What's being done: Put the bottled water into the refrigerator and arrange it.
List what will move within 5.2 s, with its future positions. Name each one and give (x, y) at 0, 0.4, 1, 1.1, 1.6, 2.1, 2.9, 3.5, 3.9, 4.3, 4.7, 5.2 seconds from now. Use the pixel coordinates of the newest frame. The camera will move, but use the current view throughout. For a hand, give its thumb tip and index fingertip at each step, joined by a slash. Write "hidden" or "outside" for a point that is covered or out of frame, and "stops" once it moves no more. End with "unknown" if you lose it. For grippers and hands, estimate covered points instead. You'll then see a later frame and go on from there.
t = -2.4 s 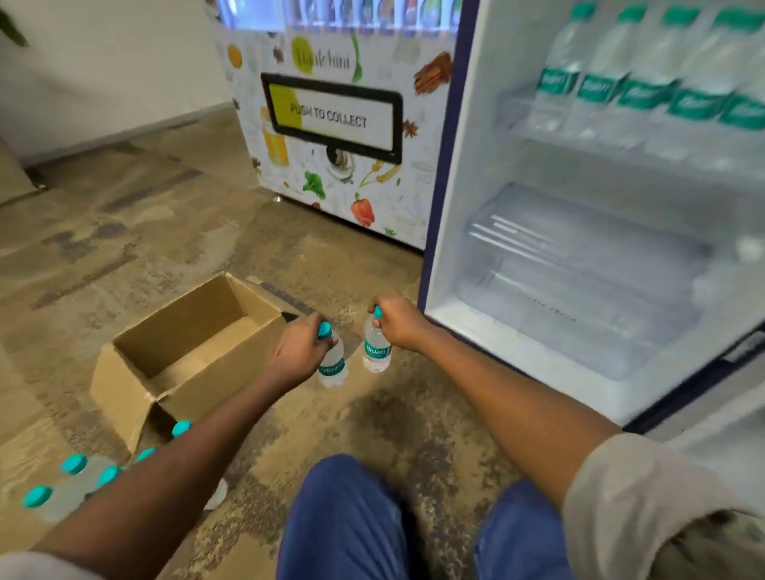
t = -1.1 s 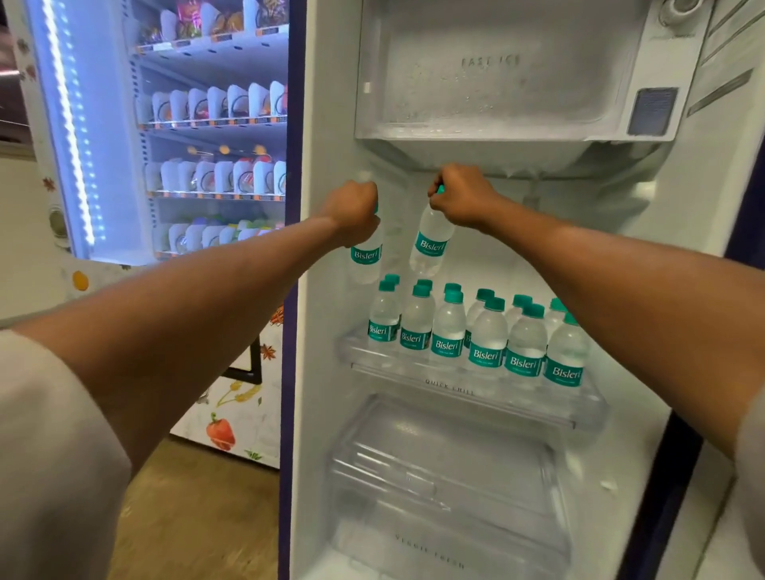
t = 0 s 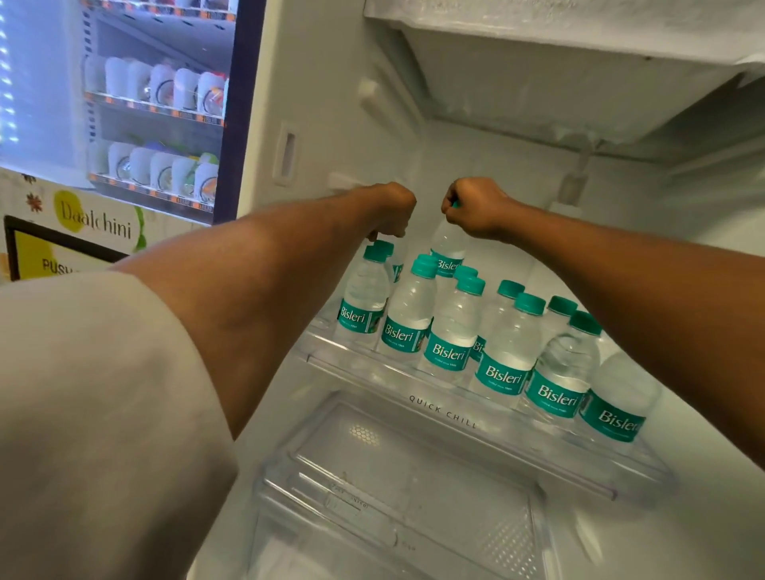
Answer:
small water bottle with teal cap: (448, 249) (441, 259) (441, 279) (441, 280) (441, 278) hidden hidden hidden hidden hidden hidden hidden
left hand: (399, 235)/(389, 223) (395, 254)/(392, 238) (394, 260)/(393, 245) (395, 260)/(393, 245) (405, 246)/(396, 238) (377, 228)/(397, 198) outside unknown
right hand: (449, 210)/(450, 214) (432, 239)/(431, 237) (423, 258)/(424, 251) (424, 258)/(424, 253) (416, 247)/(431, 259) (411, 204)/(438, 192) outside unknown

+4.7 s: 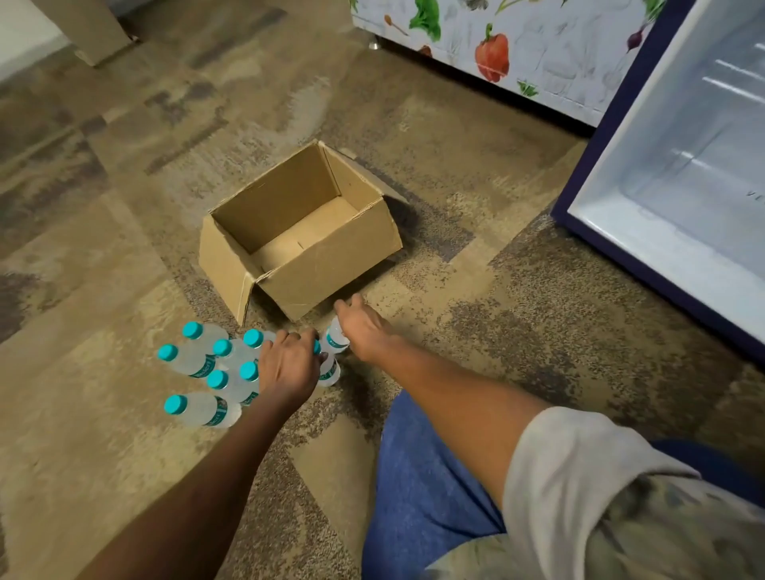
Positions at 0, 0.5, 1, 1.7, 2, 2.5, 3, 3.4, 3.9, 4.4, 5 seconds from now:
small water bottle with teal cap: (326, 365) (393, 320) (559, 176) outside hidden hidden hidden outside outside outside outside
small water bottle with teal cap: (337, 335) (427, 293) (629, 161) outside hidden hidden hidden hidden hidden hidden hidden
left hand: (325, 348)/(313, 338) (396, 296)/(381, 286) (582, 132)/(566, 105) unknown
right hand: (362, 338)/(346, 310) (427, 276)/(422, 261) (641, 115)/(635, 95) unknown

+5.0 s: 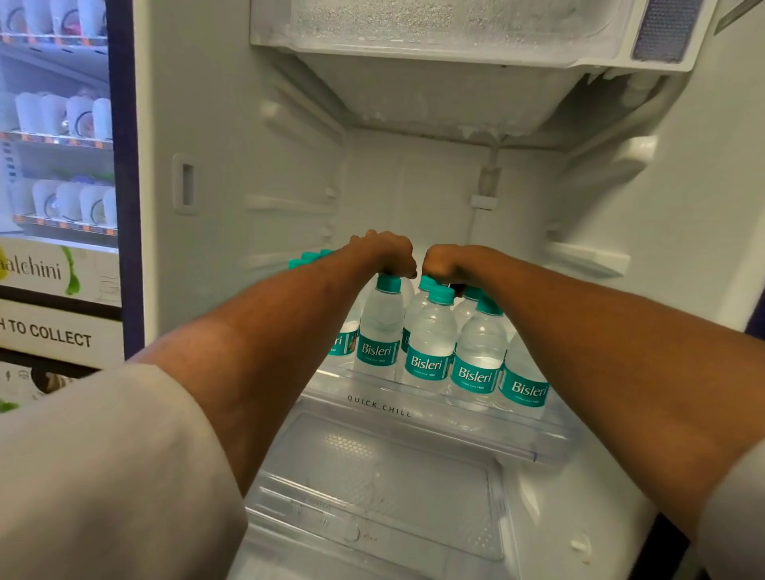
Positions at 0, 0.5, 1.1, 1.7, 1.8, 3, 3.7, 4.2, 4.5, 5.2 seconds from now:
left hand: (416, 274)/(398, 265) (375, 265)/(366, 257) (363, 277)/(353, 264) (308, 273)/(301, 264) (311, 273)/(305, 264) (71, 421)/(113, 347) unknown
right hand: (420, 273)/(429, 278) (427, 239)/(442, 250) (395, 222)/(415, 240) (374, 222)/(394, 232) (365, 228)/(384, 235) (128, 392)/(166, 341) unknown

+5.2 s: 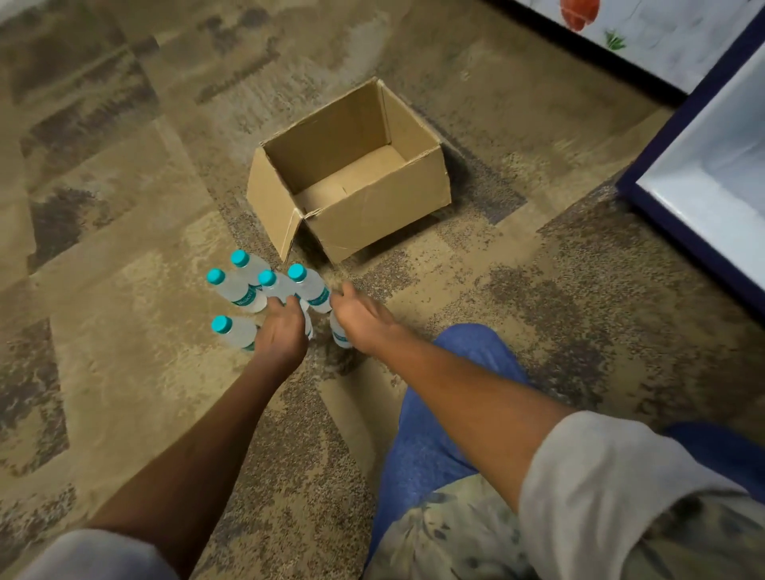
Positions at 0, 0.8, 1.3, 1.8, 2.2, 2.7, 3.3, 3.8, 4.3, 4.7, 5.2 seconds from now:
small water bottle with teal cap: (301, 321) (577, 230) hidden hidden hidden hidden hidden hidden hidden hidden hidden
small water bottle with teal cap: (341, 329) (605, 217) outside hidden hidden hidden hidden hidden hidden hidden hidden
left hand: (291, 327)/(292, 312) (547, 190)/(550, 154) outside unknown
right hand: (346, 319)/(338, 296) (627, 168)/(621, 149) outside unknown

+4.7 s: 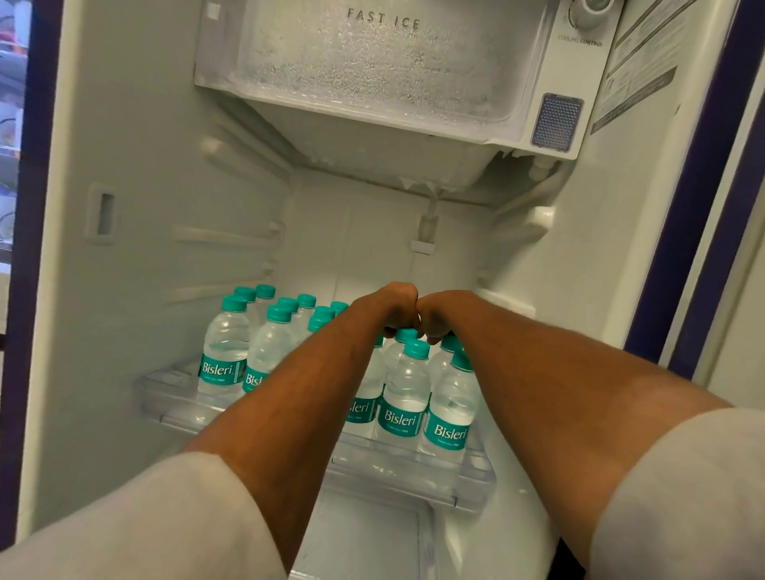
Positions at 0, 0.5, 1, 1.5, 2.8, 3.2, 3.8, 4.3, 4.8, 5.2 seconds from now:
small water bottle with teal cap: (394, 340) hidden hidden hidden hidden hidden hidden (403, 317) stops
small water bottle with teal cap: hidden hidden hidden hidden hidden hidden hidden outside (126, 153) (217, 143)
small water bottle with teal cap: hidden hidden hidden hidden hidden hidden outside (87, 480) (203, 192) (274, 185)
left hand: (420, 326)/(408, 317) (412, 312)/(404, 292) (234, 360)/(270, 285) unknown
right hand: (418, 340)/(424, 327) (423, 336)/(430, 329) (288, 295)/(306, 276) unknown

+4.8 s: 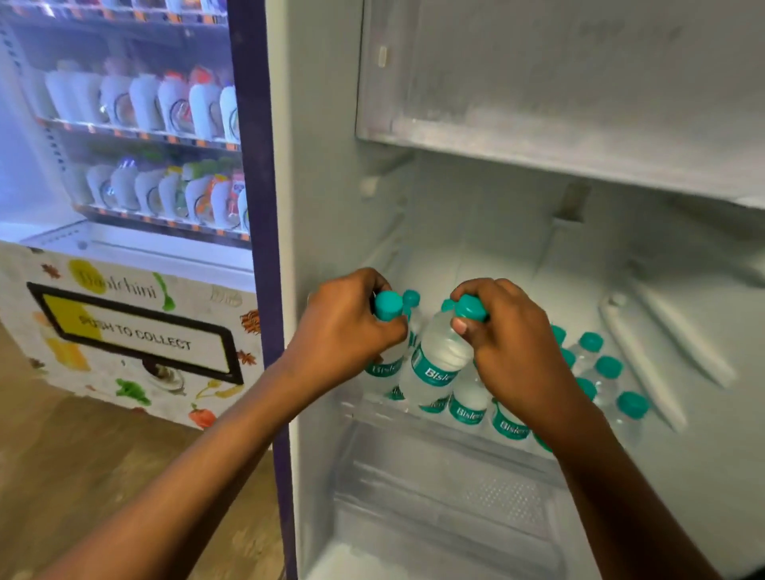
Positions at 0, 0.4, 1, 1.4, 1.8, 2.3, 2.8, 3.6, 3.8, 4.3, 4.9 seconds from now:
small water bottle with teal cap: (385, 350) (418, 260) (443, 237) (427, 280) (424, 297) (423, 303) (425, 304) hidden hidden hidden hidden
small water bottle with teal cap: (439, 356) (467, 283) (471, 248) (454, 279) (442, 300) (443, 303) (445, 303) hidden hidden hidden hidden
left hand: (405, 317)/(394, 297) (436, 240)/(425, 220) (448, 227)/(439, 215) (441, 269)/(430, 256) (430, 293)/(419, 279) (430, 300)/(420, 285) (434, 297)/(423, 281) (399, 312)/(400, 283) (331, 404)/(345, 360) outside outside
right hand: (454, 316)/(452, 292) (495, 246)/(495, 231) (481, 220)/(484, 207) (446, 257)/(454, 250) (436, 283)/(443, 280) (437, 289)/(443, 287) (437, 290)/(446, 289) (415, 305)/(434, 278) (350, 376)/(367, 338) outside outside

